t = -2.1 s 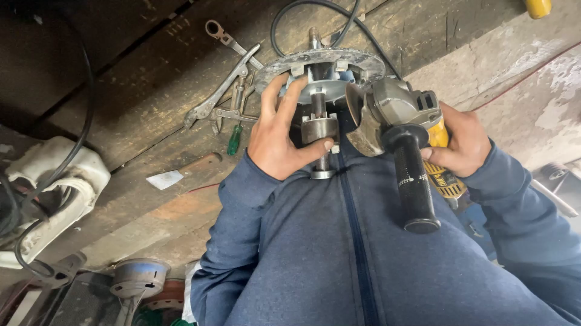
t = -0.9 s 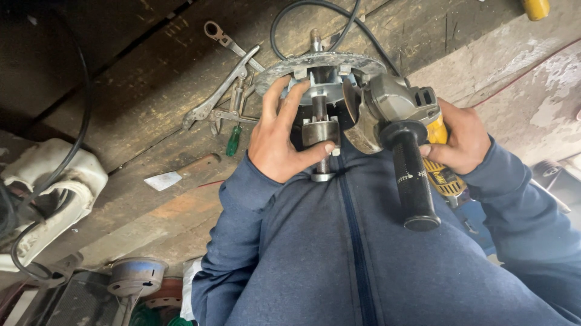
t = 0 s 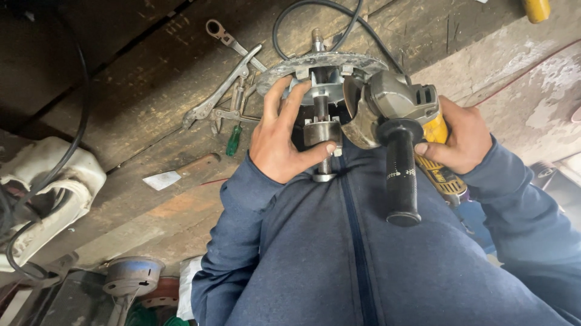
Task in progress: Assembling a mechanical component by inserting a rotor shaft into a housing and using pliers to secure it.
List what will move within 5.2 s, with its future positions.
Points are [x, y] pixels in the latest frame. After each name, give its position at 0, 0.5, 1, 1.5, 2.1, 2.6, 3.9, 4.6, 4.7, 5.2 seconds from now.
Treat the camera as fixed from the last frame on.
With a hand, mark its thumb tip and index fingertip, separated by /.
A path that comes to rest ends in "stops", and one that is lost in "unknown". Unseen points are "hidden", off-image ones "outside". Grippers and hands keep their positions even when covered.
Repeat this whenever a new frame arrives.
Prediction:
yellow angle grinder with black side handle: [408, 121] [426, 135] [413, 137] [412, 132] [413, 131] [413, 130] [413, 124] [413, 121] [422, 124] [420, 139]
left hand: [333, 146]/[309, 86] [332, 144]/[310, 79] [305, 137]/[283, 97] [318, 145]/[286, 91] [321, 147]/[287, 90] [322, 148]/[286, 90] [322, 148]/[286, 91] [321, 148]/[285, 90] [320, 147]/[287, 90] [339, 137]/[315, 79]
right hand: [418, 146]/[421, 114] [437, 159]/[429, 130] [420, 161]/[416, 127] [420, 155]/[417, 123] [420, 154]/[420, 122] [422, 154]/[418, 117] [420, 148]/[419, 113] [420, 143]/[419, 109] [430, 149]/[423, 117] [428, 163]/[425, 130]

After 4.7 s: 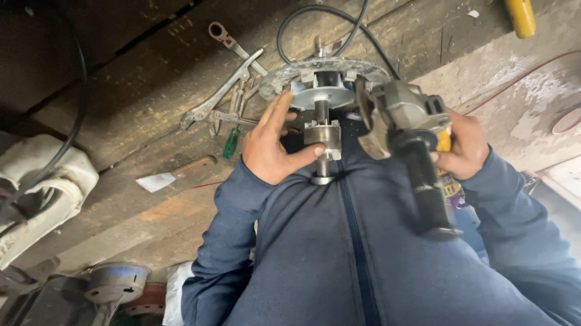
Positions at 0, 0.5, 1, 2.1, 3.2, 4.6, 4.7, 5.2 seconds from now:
metal rotor shaft assembly with fan and round plate: [322, 101] [323, 103] [325, 102] [328, 100] [328, 100] [327, 101] [326, 101] [338, 105]
yellow angle grinder with black side handle: [420, 129] [418, 144] [411, 143] [412, 139] [411, 134] [411, 133] [413, 139] [411, 155]
left hand: [321, 149]/[289, 91] [340, 140]/[319, 81] [332, 141]/[316, 86] [334, 143]/[321, 85] [330, 146]/[317, 88] [330, 145]/[316, 88] [328, 144]/[315, 87] [337, 141]/[334, 94]
right hand: [428, 153]/[421, 123] [425, 167]/[422, 136] [418, 168]/[411, 129] [416, 163]/[416, 134] [415, 160]/[416, 128] [414, 157]/[419, 130] [417, 163]/[419, 136] [412, 178]/[413, 149]

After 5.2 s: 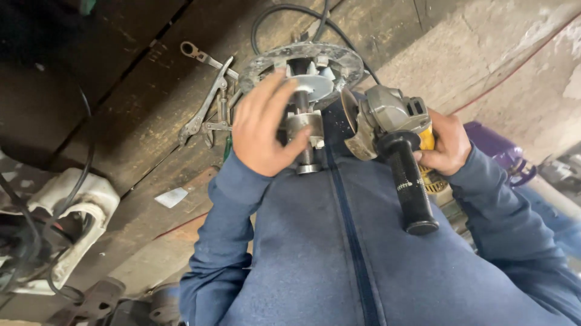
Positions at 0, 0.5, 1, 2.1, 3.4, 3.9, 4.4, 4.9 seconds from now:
yellow angle grinder with black side handle: [405, 130] [398, 128] [396, 125] [393, 122] [390, 118] [390, 115] [391, 116] [394, 135]
left hand: [310, 127]/[296, 81] [325, 145]/[291, 81] [324, 151]/[296, 81] [323, 147]/[289, 108] [324, 148]/[288, 108] [325, 147]/[289, 108] [321, 149]/[288, 108] [323, 164]/[303, 93]
right hand: [409, 154]/[408, 124] [402, 152]/[404, 120] [400, 150]/[404, 121] [396, 146]/[404, 118] [392, 143]/[402, 117] [391, 140]/[401, 113] [394, 140]/[398, 113] [402, 157]/[398, 120]

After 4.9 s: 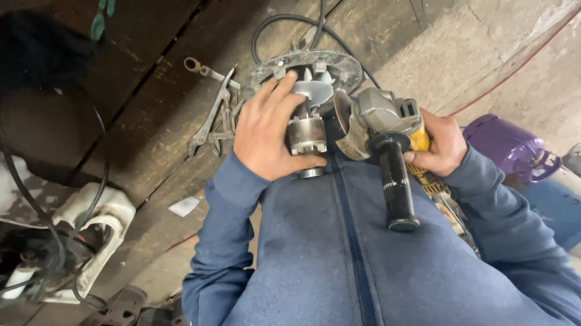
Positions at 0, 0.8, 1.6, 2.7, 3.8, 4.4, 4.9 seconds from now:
yellow angle grinder with black side handle: [397, 132] [394, 123] [394, 120] [394, 116] [391, 112] [393, 122] [394, 125]
left hand: [325, 165]/[301, 97] [321, 151]/[284, 89] [317, 152]/[288, 102] [317, 152]/[286, 117] [316, 151]/[284, 118] [315, 155]/[304, 107] [326, 151]/[301, 93]
right hand: [406, 154]/[401, 117] [399, 146]/[405, 119] [399, 145]/[407, 116] [400, 142]/[407, 113] [397, 136]/[404, 109] [398, 146]/[404, 117] [399, 150]/[405, 119]

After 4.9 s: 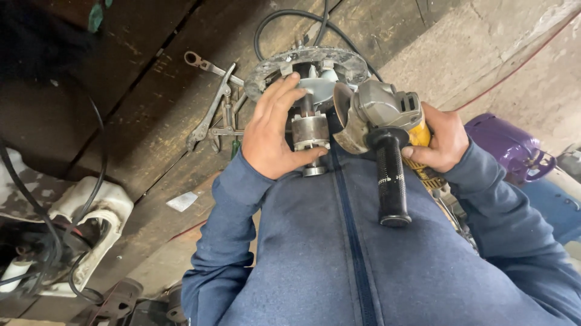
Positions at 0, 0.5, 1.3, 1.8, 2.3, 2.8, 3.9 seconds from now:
yellow angle grinder with black side handle: [396, 126] [395, 123] [394, 120] [393, 118] [394, 117] [393, 112] [395, 126]
left hand: [328, 151]/[305, 92] [326, 149]/[303, 101] [324, 150]/[300, 110] [323, 151]/[298, 115] [324, 149]/[297, 115] [323, 150]/[295, 117] [326, 158]/[293, 98]
right hand: [400, 150]/[408, 119] [400, 148]/[407, 118] [401, 145]/[409, 117] [400, 144]/[409, 117] [400, 141]/[409, 114] [398, 138]/[406, 110] [401, 151]/[409, 123]

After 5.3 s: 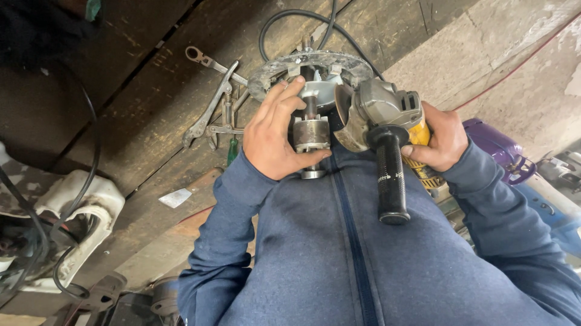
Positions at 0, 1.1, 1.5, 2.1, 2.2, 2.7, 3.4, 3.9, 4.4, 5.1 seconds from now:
metal rotor shaft assembly with fan and round plate: [310, 96] [310, 96] [309, 95] [308, 97] [312, 98] [316, 103] [317, 118] [303, 89] [304, 119] [325, 157]
yellow angle grinder with black side handle: [396, 124] [395, 120] [395, 118] [397, 126] [401, 130] [468, 112] outside outside outside outside
left hand: [331, 150]/[306, 108] [329, 150]/[305, 111] [328, 150]/[304, 111] [331, 153]/[306, 108] [333, 155]/[307, 105] [322, 151]/[276, 94] [318, 159]/[291, 144] [329, 117]/[281, 109] [340, 138]/[299, 130] [351, 175]/[330, 157]
right hand: [401, 150]/[409, 122] [399, 147]/[406, 118] [399, 144]/[406, 116] [401, 154]/[402, 119] [404, 160]/[404, 120] [468, 131]/[457, 86] outside outside outside [485, 39]/outside

